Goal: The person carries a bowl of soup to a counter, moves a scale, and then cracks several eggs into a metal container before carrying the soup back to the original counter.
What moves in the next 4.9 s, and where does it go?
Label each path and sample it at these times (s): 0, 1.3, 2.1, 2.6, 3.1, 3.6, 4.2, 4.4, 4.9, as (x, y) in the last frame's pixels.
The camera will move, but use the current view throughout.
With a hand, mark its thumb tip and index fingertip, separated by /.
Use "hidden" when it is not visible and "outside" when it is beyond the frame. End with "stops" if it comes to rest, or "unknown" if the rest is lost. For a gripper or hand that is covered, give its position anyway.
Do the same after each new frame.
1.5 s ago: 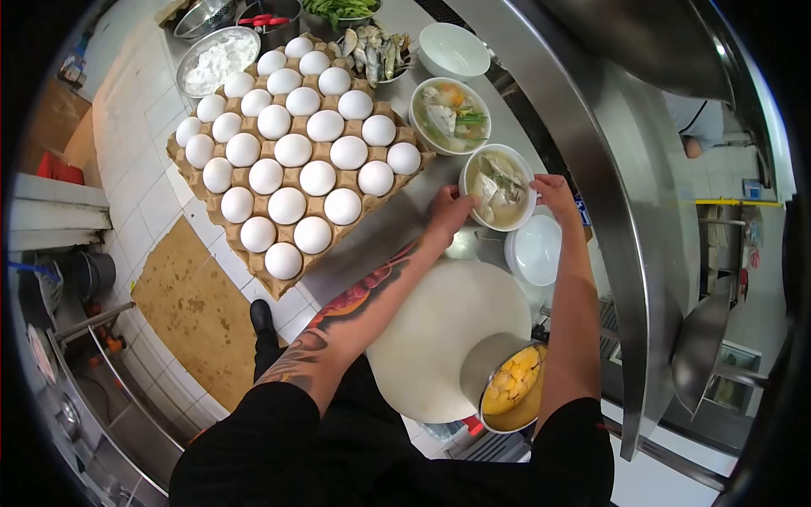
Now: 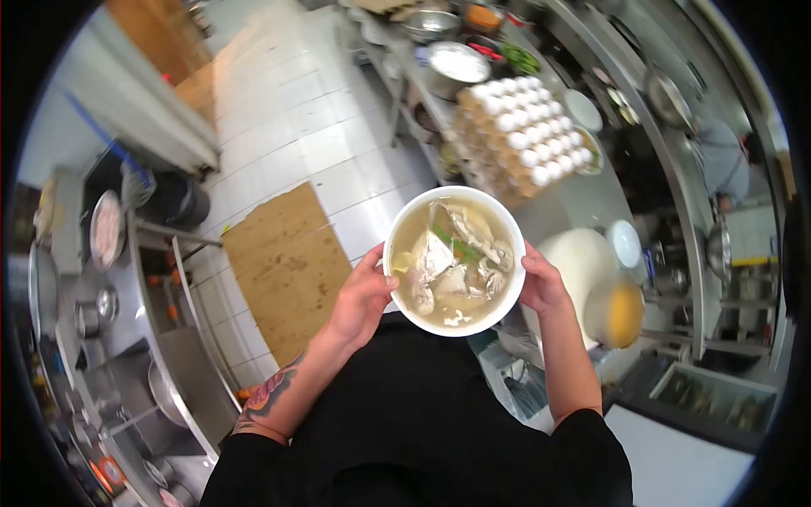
large white bowl of fish soup: (454, 261) (68, 348) (63, 359) stops
small steel canister: hidden (90, 431) (90, 431) (90, 431) (90, 431) (90, 431) (80, 426) (59, 405) (73, 406)
left hand: (391, 276)/(402, 241) (72, 379)/(74, 367) (66, 381)/(70, 376) (68, 380)/(72, 373) (65, 374)/(74, 368) (56, 378)/(64, 382) (76, 419)/(76, 435) unknown
right hand: (526, 256)/(494, 223) (60, 314)/(67, 324) (52, 338)/(62, 344) (54, 339)/(64, 344) (58, 345)/(63, 335) (54, 344)/(62, 340) (58, 337)/(67, 330) (59, 338)/(65, 333) (68, 321)/(70, 319)

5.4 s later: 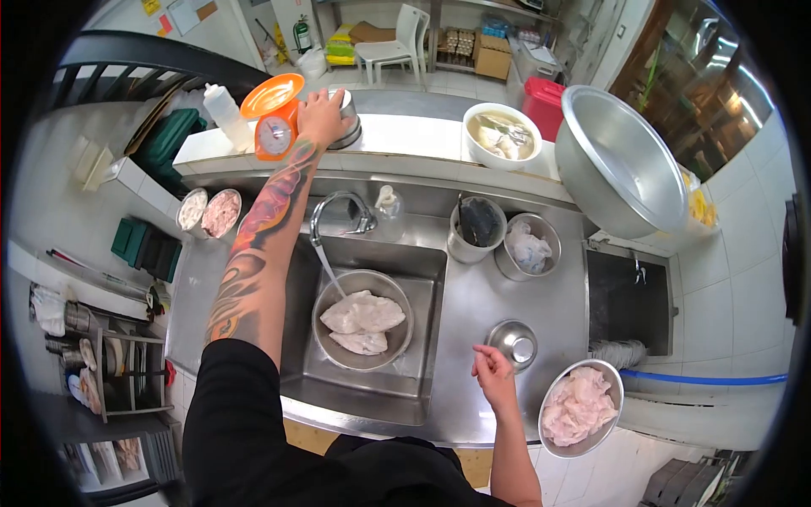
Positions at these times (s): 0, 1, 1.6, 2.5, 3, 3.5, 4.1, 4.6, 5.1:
steel canister: (345, 131) (326, 135) (326, 135) hidden hidden hidden hidden hidden hidden
orange kitchen scale: (275, 120) (277, 115) (236, 193) hidden hidden hidden hidden hidden hidden
left hand: (348, 117)/(341, 87) (302, 137)/(256, 116) (258, 232)/(209, 203) unknown
right hand: (479, 352)/(475, 345) (418, 395)/(423, 383) (419, 487)/(438, 472) outside outside outside outside outside outside

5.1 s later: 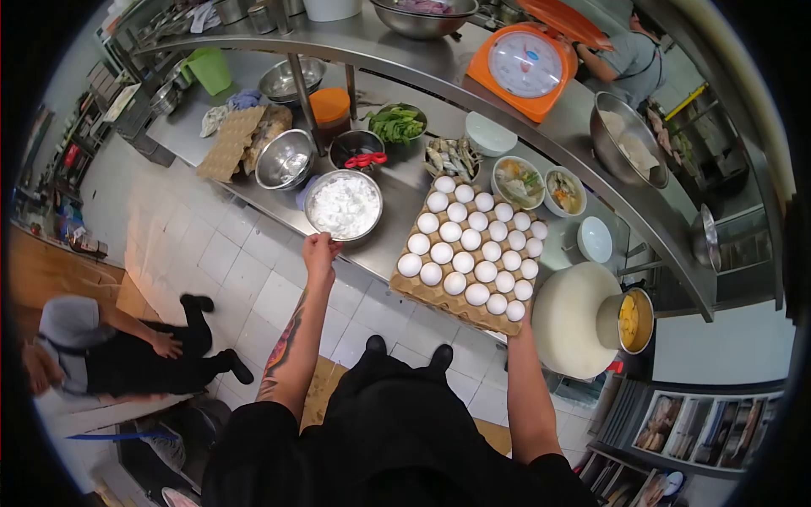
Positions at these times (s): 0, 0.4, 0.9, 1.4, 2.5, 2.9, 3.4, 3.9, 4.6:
left hand: (326, 229)/(325, 231) (326, 232)/(325, 233) (331, 245)/(333, 245) (299, 413)/(296, 399) (227, 337)/(221, 333) (267, 277)/(263, 264) (283, 348)/(267, 334) (317, 307)/(307, 283) (312, 171)/(313, 149)
right hand: (527, 273)/(512, 263) (521, 276)/(500, 267) (521, 280)/(501, 272) (426, 357)/(425, 349) (408, 357)/(409, 364) (395, 440)/(398, 441) (551, 342)/(566, 337) (540, 331)/(563, 333) (532, 333)/(556, 329)

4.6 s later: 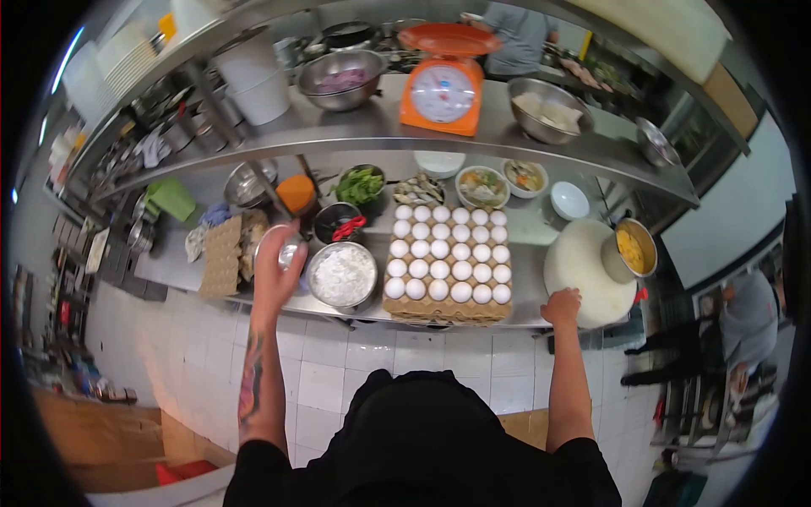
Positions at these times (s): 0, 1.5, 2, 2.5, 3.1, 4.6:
small white bowl of vegetable soup: hidden hidden (499, 13) (499, 13) hidden (528, 235)
left hand: (304, 249)/(298, 232) (310, 155)/(297, 127) (311, 155)/(298, 127) (318, 155)/(304, 126) (314, 161)/(304, 128) (524, 254)/(519, 258)
right hand: (544, 303)/(564, 289) (543, 305)/(568, 290) (547, 304)/(571, 286) (553, 305)/(570, 286) (566, 292)/(570, 290) (532, 212)/(528, 213)

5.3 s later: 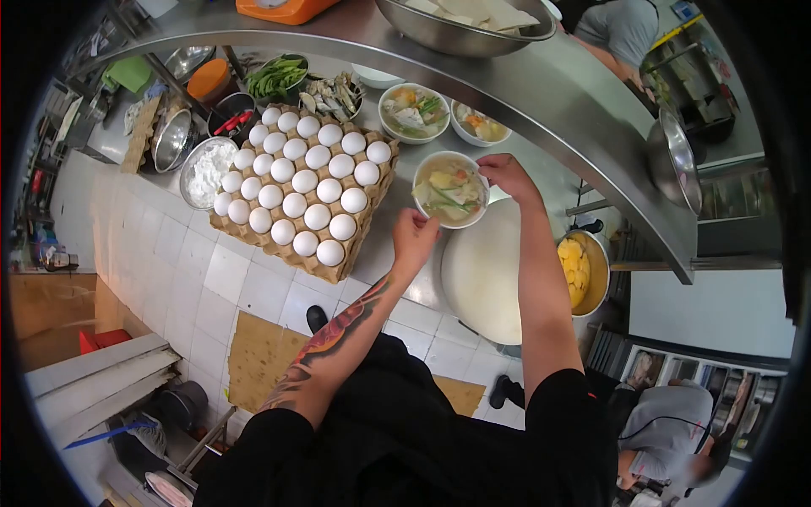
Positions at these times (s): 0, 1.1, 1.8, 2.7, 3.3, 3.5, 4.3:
small white bowl of vegetable soup: (451, 190) (131, 338) (52, 252) (50, 165) (69, 118) (78, 104) (121, 29)
left hand: (435, 215)/(426, 216) (135, 348)/(136, 349) (71, 268)/(73, 270) (61, 180)/(62, 182) (83, 133)/(83, 134) (92, 121)/(92, 122) (133, 50)/(134, 50)
right hand: (480, 168)/(475, 165) (159, 317)/(162, 308) (77, 227)/(79, 227) (73, 154)/(73, 155) (92, 124)/(93, 121) (101, 117)/(104, 113) (135, 54)/(138, 54)

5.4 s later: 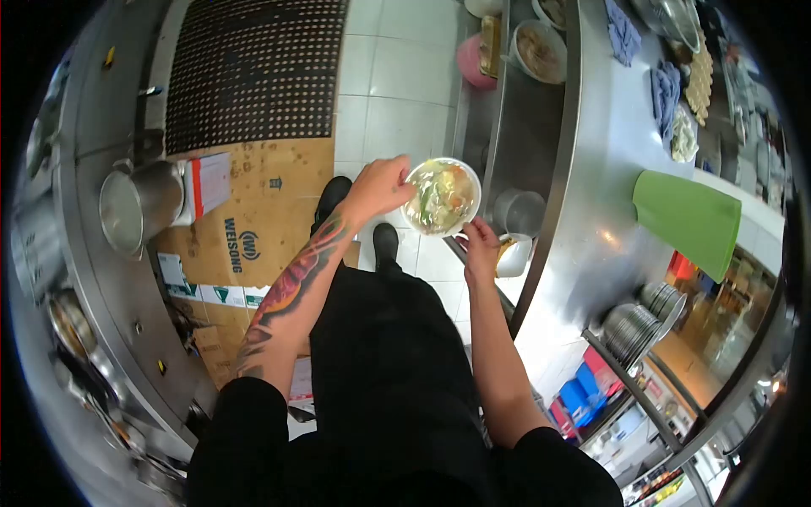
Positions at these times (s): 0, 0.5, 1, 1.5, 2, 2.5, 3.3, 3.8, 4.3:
small white bowl of vegetable soup: (441, 196) (495, 164) (509, 174) (515, 174) (521, 191) (521, 203) hidden hidden hidden
clear plastic container: (518, 212) (518, 212) (518, 212) (539, 209) hidden hidden hidden hidden hidden
left hand: (409, 184)/(400, 178) (492, 133)/(486, 126) (520, 147)/(514, 143) (512, 151)/(515, 146) (504, 183)/(506, 172) (497, 210)/(496, 192) (289, 308)/(289, 289) (456, 323)/(459, 307) (579, 327)/(582, 318)
right hand: (466, 221)/(466, 212) (494, 196)/(494, 193) (499, 199)/(496, 198) (537, 230)/(523, 220) (541, 240)/(537, 234) (457, 300)/(449, 296) (400, 418)/(402, 412) (484, 403)/(494, 399) (511, 397)/(511, 392)

